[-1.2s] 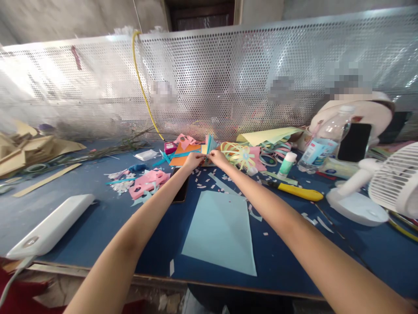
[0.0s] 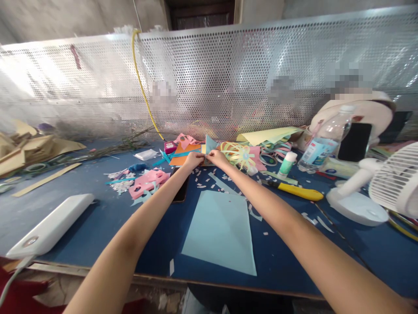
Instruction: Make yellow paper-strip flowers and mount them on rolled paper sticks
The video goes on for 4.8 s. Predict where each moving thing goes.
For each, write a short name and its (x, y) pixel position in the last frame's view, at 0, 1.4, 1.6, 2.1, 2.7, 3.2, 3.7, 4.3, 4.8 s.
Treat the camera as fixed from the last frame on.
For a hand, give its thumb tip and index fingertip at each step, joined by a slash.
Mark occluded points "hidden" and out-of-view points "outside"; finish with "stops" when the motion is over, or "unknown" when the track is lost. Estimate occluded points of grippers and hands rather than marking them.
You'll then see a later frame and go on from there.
yellow paper sheet: (204, 149) (197, 141) (188, 132) (176, 92) (234, 157) (238, 169) (237, 173) (238, 177) (239, 177)
left hand: (205, 159)/(207, 158) (192, 138)/(191, 143) (174, 122)/(175, 125) (134, 68)/(134, 80) (207, 114)/(207, 104) (229, 100)/(235, 97) (235, 108)/(239, 107) (226, 114)/(226, 116) (225, 117)/(225, 118)
right hand: (205, 156)/(207, 157) (204, 161)/(206, 158) (203, 160)/(204, 157) (216, 110)/(216, 96) (249, 115)/(242, 118) (238, 108)/(235, 121) (238, 110)/(237, 123) (236, 118)/(238, 130) (237, 120)/(239, 132)

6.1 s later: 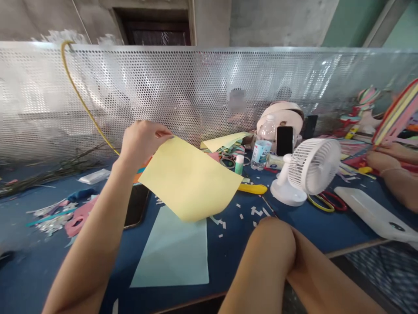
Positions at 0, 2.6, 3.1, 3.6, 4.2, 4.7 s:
yellow paper sheet: (188, 180) (192, 185) (192, 185) (191, 186) (197, 188) (194, 188)
left hand: (169, 136)/(170, 136) (171, 142)/(173, 143) (170, 140)/(173, 143) (170, 142)/(173, 146) (171, 144)/(173, 146) (168, 146)/(169, 146)

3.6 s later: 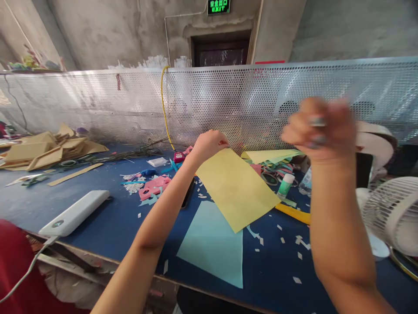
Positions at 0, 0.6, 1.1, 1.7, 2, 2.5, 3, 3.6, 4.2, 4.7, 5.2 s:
yellow paper sheet: (236, 188) (242, 191) (240, 190) (242, 192) stops

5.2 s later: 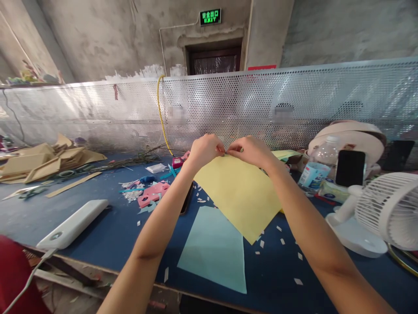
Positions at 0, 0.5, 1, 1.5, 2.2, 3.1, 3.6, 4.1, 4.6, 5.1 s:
yellow paper sheet: (241, 195) (245, 196) (244, 193) (245, 193) (247, 191) (246, 188) (247, 189) (249, 189) (248, 188) (249, 182)
left hand: (222, 153)/(224, 154) (224, 155)/(225, 156) (223, 155)/(225, 156) (225, 155)/(226, 156) (225, 153)/(226, 157) (225, 153)/(229, 155) (226, 154)/(230, 155) (227, 151)/(230, 155) (228, 151)/(230, 152) (229, 147)/(230, 150)
right hand: (228, 152)/(229, 156) (231, 154)/(231, 156) (229, 155)/(229, 157) (232, 154)/(231, 155) (232, 155)/(233, 155) (235, 152)/(242, 160) (236, 154)/(235, 159) (236, 152)/(235, 155) stops

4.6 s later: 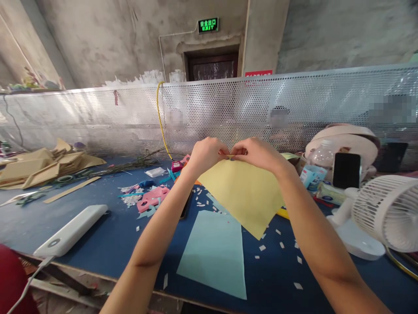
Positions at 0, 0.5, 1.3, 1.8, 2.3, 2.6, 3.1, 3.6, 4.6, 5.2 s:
yellow paper sheet: (247, 192) (247, 186) (242, 178) (248, 176) (247, 175) (249, 173) (248, 173) (247, 168) stops
left hand: (226, 155)/(228, 156) (228, 152)/(229, 154) (227, 150)/(227, 152) (226, 149)/(228, 151) (224, 149)/(226, 151) (225, 150)/(228, 153) (223, 148)/(226, 151) (223, 148)/(225, 150) (225, 149)/(227, 151) (222, 148)/(225, 149)
right hand: (233, 158)/(234, 160) (234, 155)/(234, 157) (234, 153)/(234, 154) (234, 149)/(233, 151) stops

